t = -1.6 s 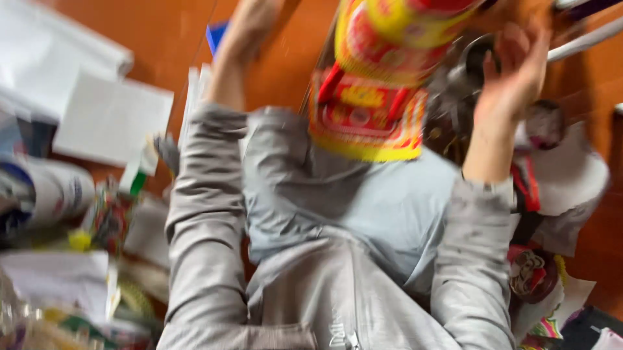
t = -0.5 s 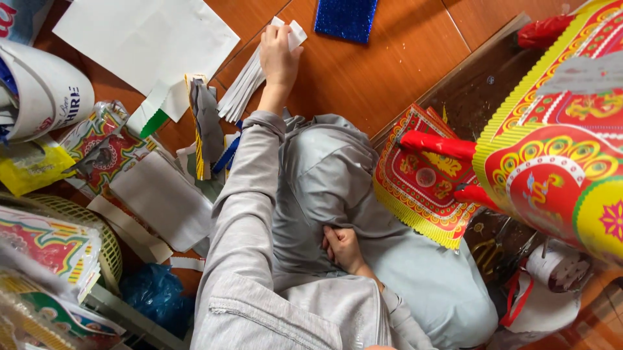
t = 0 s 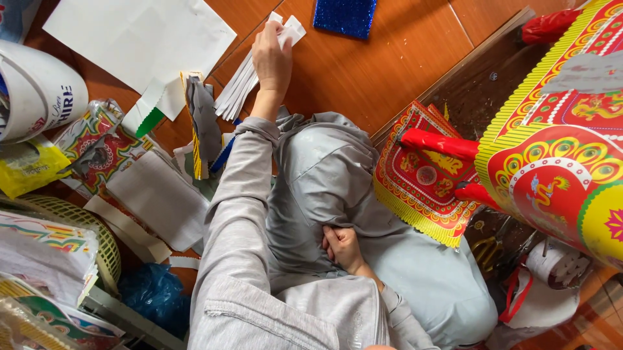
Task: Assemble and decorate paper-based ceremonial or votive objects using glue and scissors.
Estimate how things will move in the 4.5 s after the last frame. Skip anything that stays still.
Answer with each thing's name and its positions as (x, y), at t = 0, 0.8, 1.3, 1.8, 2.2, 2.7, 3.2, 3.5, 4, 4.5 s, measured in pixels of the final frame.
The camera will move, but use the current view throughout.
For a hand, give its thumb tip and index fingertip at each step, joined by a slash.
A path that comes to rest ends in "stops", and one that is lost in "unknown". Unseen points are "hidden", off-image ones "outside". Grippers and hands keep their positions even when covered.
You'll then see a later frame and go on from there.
white fringed paper strip: (284, 35) (283, 41) (414, 211) (447, 247) (427, 226) (389, 210) (373, 192) (381, 198) (388, 208) (383, 207)
white fringed paper strip: hidden hidden (413, 208) (451, 250) (473, 268) (574, 276) (512, 207) (518, 207) (520, 225) (522, 249)
left hand: (289, 37)/(281, 29) (289, 44)/(285, 44) (407, 199)/(413, 191) (443, 245)/(444, 234) (428, 224)/(428, 220) (392, 189)/(397, 183) (382, 163)/(386, 154) (388, 169)/(394, 162) (397, 188)/(401, 184) (397, 192)/(397, 189)
right hand: (326, 228)/(326, 247) (323, 225)/(322, 244) (396, 235)/(388, 231) (447, 254)/(460, 252) (493, 271)/(505, 273) (597, 273)/(609, 274) (568, 198)/(568, 193) (556, 201)/(556, 194) (564, 209)/(580, 202) (532, 257)/(533, 248)

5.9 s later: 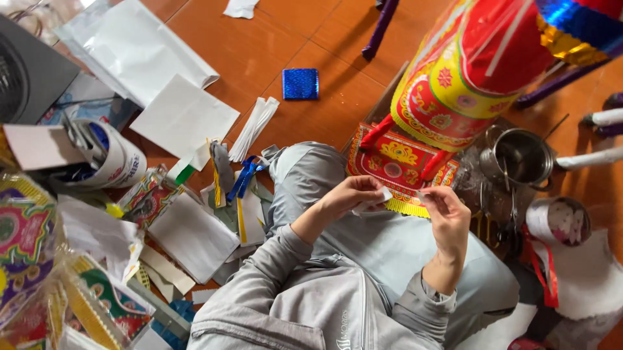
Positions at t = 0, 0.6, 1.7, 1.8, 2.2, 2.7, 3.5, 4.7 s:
white fringed paper strip: (376, 199) (375, 197) (367, 204) (367, 207) (370, 207) (369, 203) (375, 206) (370, 183)
white fringed paper strip: (419, 197) (406, 190) (402, 188) (390, 193) (406, 186) (391, 190) (407, 194) (446, 211)
left hand: (380, 193)/(381, 190) (382, 191)/(384, 190) (378, 195)/(385, 193) (379, 196)/(386, 194) (378, 196)/(386, 194) (375, 192)/(384, 191) (379, 200)/(387, 198) (390, 172)/(397, 165)
right hand: (423, 196)/(424, 192) (419, 193)/(421, 187) (401, 198)/(394, 187) (396, 201)/(389, 189) (395, 204)/(388, 191) (396, 199)/(390, 187) (413, 202)/(405, 189) (452, 204)/(452, 201)

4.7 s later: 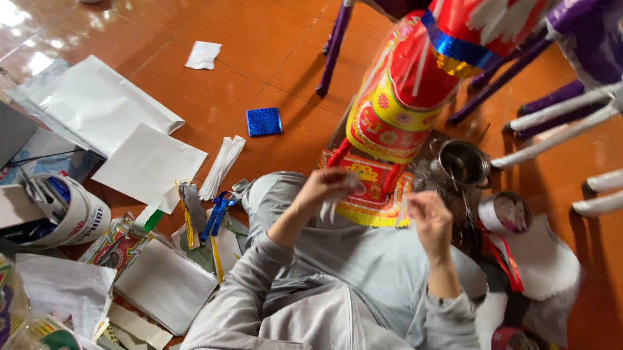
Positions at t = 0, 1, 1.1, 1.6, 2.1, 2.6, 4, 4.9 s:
white fringed paper strip: (333, 197) (388, 138) (395, 129) (422, 121) (435, 99) (436, 100) (379, 104) (368, 96)
white fringed paper strip: (403, 209) hidden hidden hidden (472, 114) hidden (440, 99) (450, 138)
left hand: (348, 184)/(354, 177) (416, 38)/(429, 14) (415, 41)/(431, 14) (418, 52)/(442, 15) (409, 39)/(426, 17) (410, 55)/(427, 13) (383, 126)/(372, 88) (470, 72)/(508, 42)
right hand: (407, 202)/(406, 199) (500, 54)/(507, 44) (500, 55)/(505, 44) (507, 63)/(522, 41) (508, 71)/(496, 88) (481, 82)/(498, 52) (404, 144)/(448, 110) (432, 177)/(437, 146)

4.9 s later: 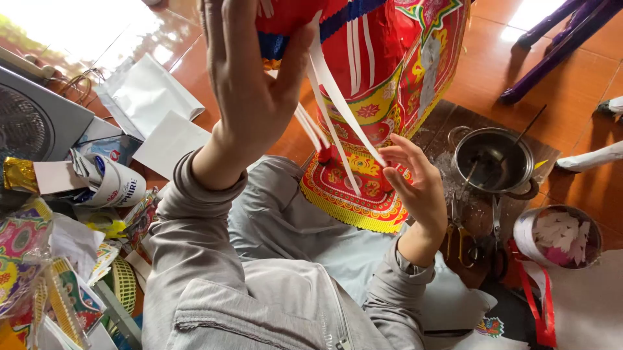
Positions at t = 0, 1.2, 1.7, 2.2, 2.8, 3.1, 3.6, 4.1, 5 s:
white fringed paper strip: (341, 112) (278, 101) stops
left hand: (305, 28)/outside (276, 198)/(279, 192) (298, 211)/(302, 209) (291, 202)/(297, 202) (239, 41)/(227, 26) (293, 129)/(297, 135) (307, 214)/(312, 215) (303, 209)/(309, 209) (301, 203)/(307, 203)
right hand: (382, 170)/(392, 135) (321, 218)/(322, 205) (306, 241)/(310, 232) (310, 239)/(313, 234) (318, 240)/(322, 235) (320, 240)/(323, 235) (320, 240)/(323, 233) (316, 239)/(319, 233) (355, 231)/(355, 230)

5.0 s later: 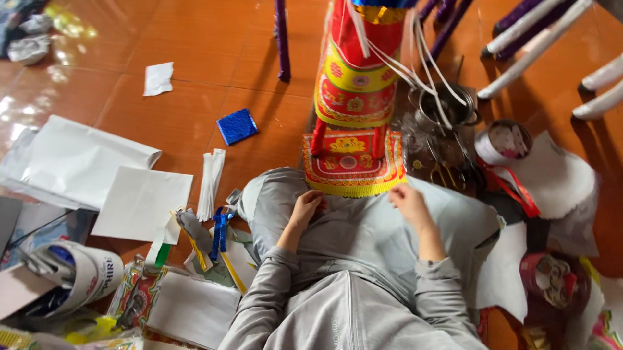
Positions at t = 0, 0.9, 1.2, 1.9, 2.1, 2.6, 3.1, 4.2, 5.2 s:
left hand: (322, 195)/(326, 193) (343, 211)/(341, 211) (342, 209)/(341, 209) (335, 198)/(341, 200) (335, 201)/(339, 204) (340, 205)/(341, 205) (345, 209)/(347, 208) (355, 224)/(357, 227) (368, 230)/(370, 231)
right hand: (390, 192)/(389, 192) (448, 178)/(447, 178) (416, 167)/(417, 168) (344, 204)/(344, 203) (348, 203)/(346, 202) (521, 263)/(521, 265) (554, 313)/(556, 317) (424, 117)/(423, 116) (432, 135)/(434, 137)

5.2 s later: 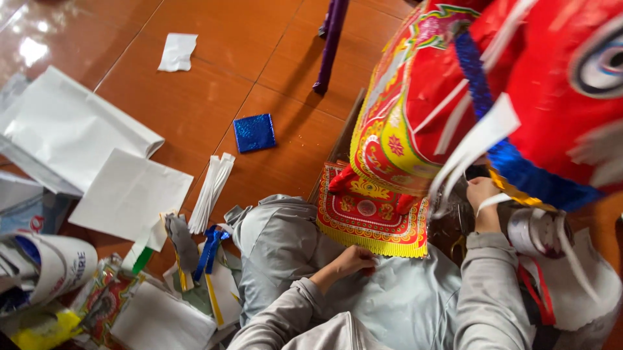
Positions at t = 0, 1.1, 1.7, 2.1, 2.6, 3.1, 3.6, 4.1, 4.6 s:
small round white paper cutout: hidden hidden (446, 193) (403, 212) (399, 217) (401, 214) (401, 215) (400, 216) (398, 219)
left hand: (376, 262)/(378, 263) (379, 259)/(381, 259) (382, 254)/(385, 253) (380, 246)/(384, 245) (380, 247)/(384, 247) (381, 245)/(386, 245) (383, 244)/(387, 245) (385, 249)/(388, 249) (385, 255)/(389, 251)
right hand: (469, 180)/(469, 182) (469, 154)/(473, 157) (455, 194)/(457, 189) (408, 215)/(407, 211) (404, 217)/(405, 213) (405, 217)/(408, 213) (405, 216)/(406, 213) stops

